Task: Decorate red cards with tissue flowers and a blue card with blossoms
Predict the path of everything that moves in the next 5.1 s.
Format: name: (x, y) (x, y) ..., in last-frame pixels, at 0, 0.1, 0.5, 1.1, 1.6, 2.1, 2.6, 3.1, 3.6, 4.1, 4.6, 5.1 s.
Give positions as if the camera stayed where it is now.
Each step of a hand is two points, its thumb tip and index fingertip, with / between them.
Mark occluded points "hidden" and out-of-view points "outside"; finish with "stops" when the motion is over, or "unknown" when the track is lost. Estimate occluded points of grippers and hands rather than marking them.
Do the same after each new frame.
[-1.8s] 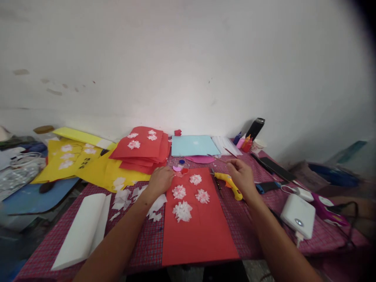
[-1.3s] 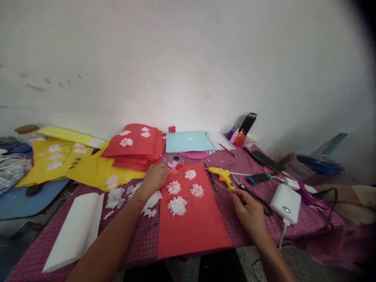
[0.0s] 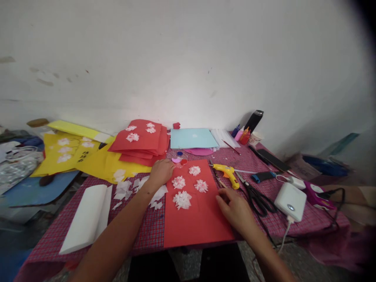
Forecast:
red card with four tissue flowers: (194, 201) (194, 201) (194, 201) (199, 210) (204, 221) (205, 222) (205, 222) (210, 216) (211, 210) (209, 196) (204, 190) (206, 215)
left hand: (173, 167)/(173, 169) (173, 166)/(172, 169) (173, 167)/(172, 170) (173, 166)/(173, 168) (174, 167)/(175, 168) (176, 178)/(174, 176) (174, 178)/(174, 178) (177, 169)/(178, 170) (179, 159)/(178, 156) (186, 166)/(188, 166) (185, 165)/(185, 167) (180, 173)/(184, 169)
right hand: (220, 197)/(218, 194) (219, 196)/(217, 195) (216, 191)/(214, 186) (217, 196)/(214, 192) (225, 207)/(220, 205) (227, 208)/(222, 205) (222, 204)/(219, 201) (227, 200)/(225, 206) (229, 194)/(227, 198) (231, 188)/(224, 187) (227, 185)/(223, 185) (224, 197)/(223, 203)

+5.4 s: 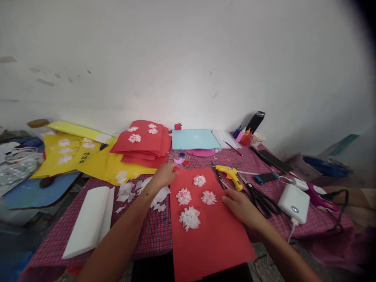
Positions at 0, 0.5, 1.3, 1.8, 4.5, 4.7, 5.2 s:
red card with four tissue flowers: (204, 216) (200, 210) stops
stack of light blue card sheets: (195, 139) (195, 139) (195, 139) (195, 139) (195, 134) (196, 133) (198, 132)
left hand: (174, 172)/(179, 169) (173, 168)/(176, 163) (111, 145)/(109, 148) (104, 206)/(99, 191) (104, 211)/(103, 189) (168, 172)/(171, 168) (199, 147)/(200, 148)
right hand: (222, 197)/(223, 203) (219, 190)/(219, 194) unknown

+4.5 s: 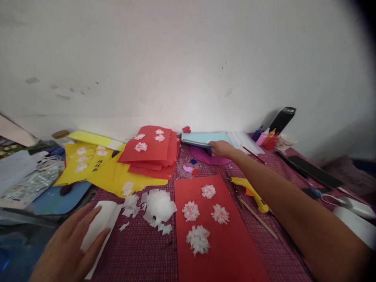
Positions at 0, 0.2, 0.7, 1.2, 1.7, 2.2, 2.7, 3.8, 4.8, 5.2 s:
stack of light blue card sheets: (206, 139) (207, 138) (209, 137) (207, 144) stops
black brush pen with white end: hidden hidden hidden (188, 156) (223, 211) outside outside outside outside outside
black pen cap: hidden hidden hidden (172, 153) (197, 208) outside outside outside outside outside
left hand: (106, 232)/(105, 208) (173, 189)/(177, 183) (211, 155)/(212, 155) (176, 156)/(175, 153) (201, 213)/(200, 208) outside outside outside outside outside
right hand: (213, 149)/(212, 147) (214, 146)/(212, 145) (214, 143)/(213, 143) (211, 155)/(209, 152) (230, 215)/(223, 215) outside outside outside outside outside

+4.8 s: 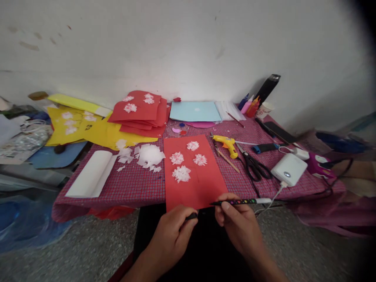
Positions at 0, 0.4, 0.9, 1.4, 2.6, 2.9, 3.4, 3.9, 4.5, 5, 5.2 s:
black brush pen with white end: (241, 202) (230, 214) (228, 213) (226, 211) (231, 171) (229, 171) (227, 174) stops
black pen cap: (192, 216) (175, 217) (172, 203) (171, 194) (167, 191) stops
left hand: (193, 220)/(197, 220) (172, 218)/(174, 217) (170, 205)/(174, 203) (169, 198)/(174, 193) (165, 194)/(169, 189) stops
right hand: (224, 203)/(221, 200) (217, 207)/(211, 197) (218, 200)/(209, 194) (215, 198)/(207, 191) (218, 169)/(214, 166) (217, 172)/(214, 168) (214, 173)/(212, 170) stops

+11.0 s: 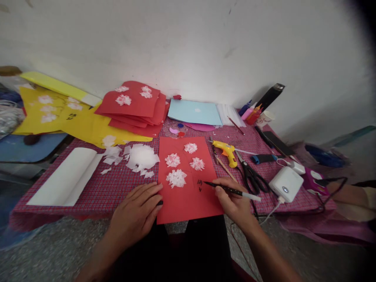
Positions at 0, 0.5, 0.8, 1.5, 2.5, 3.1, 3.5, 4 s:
black brush pen with white end: (232, 190) (223, 186) (222, 188) (222, 188) (229, 188) (225, 186) (232, 187) (231, 195)
right hand: (217, 188)/(213, 183) (211, 184)/(207, 182) (210, 187)/(206, 183) (210, 186)/(207, 184) (215, 185)/(211, 183) (212, 185)/(209, 182) (219, 183)/(215, 178) (218, 192)/(214, 188)

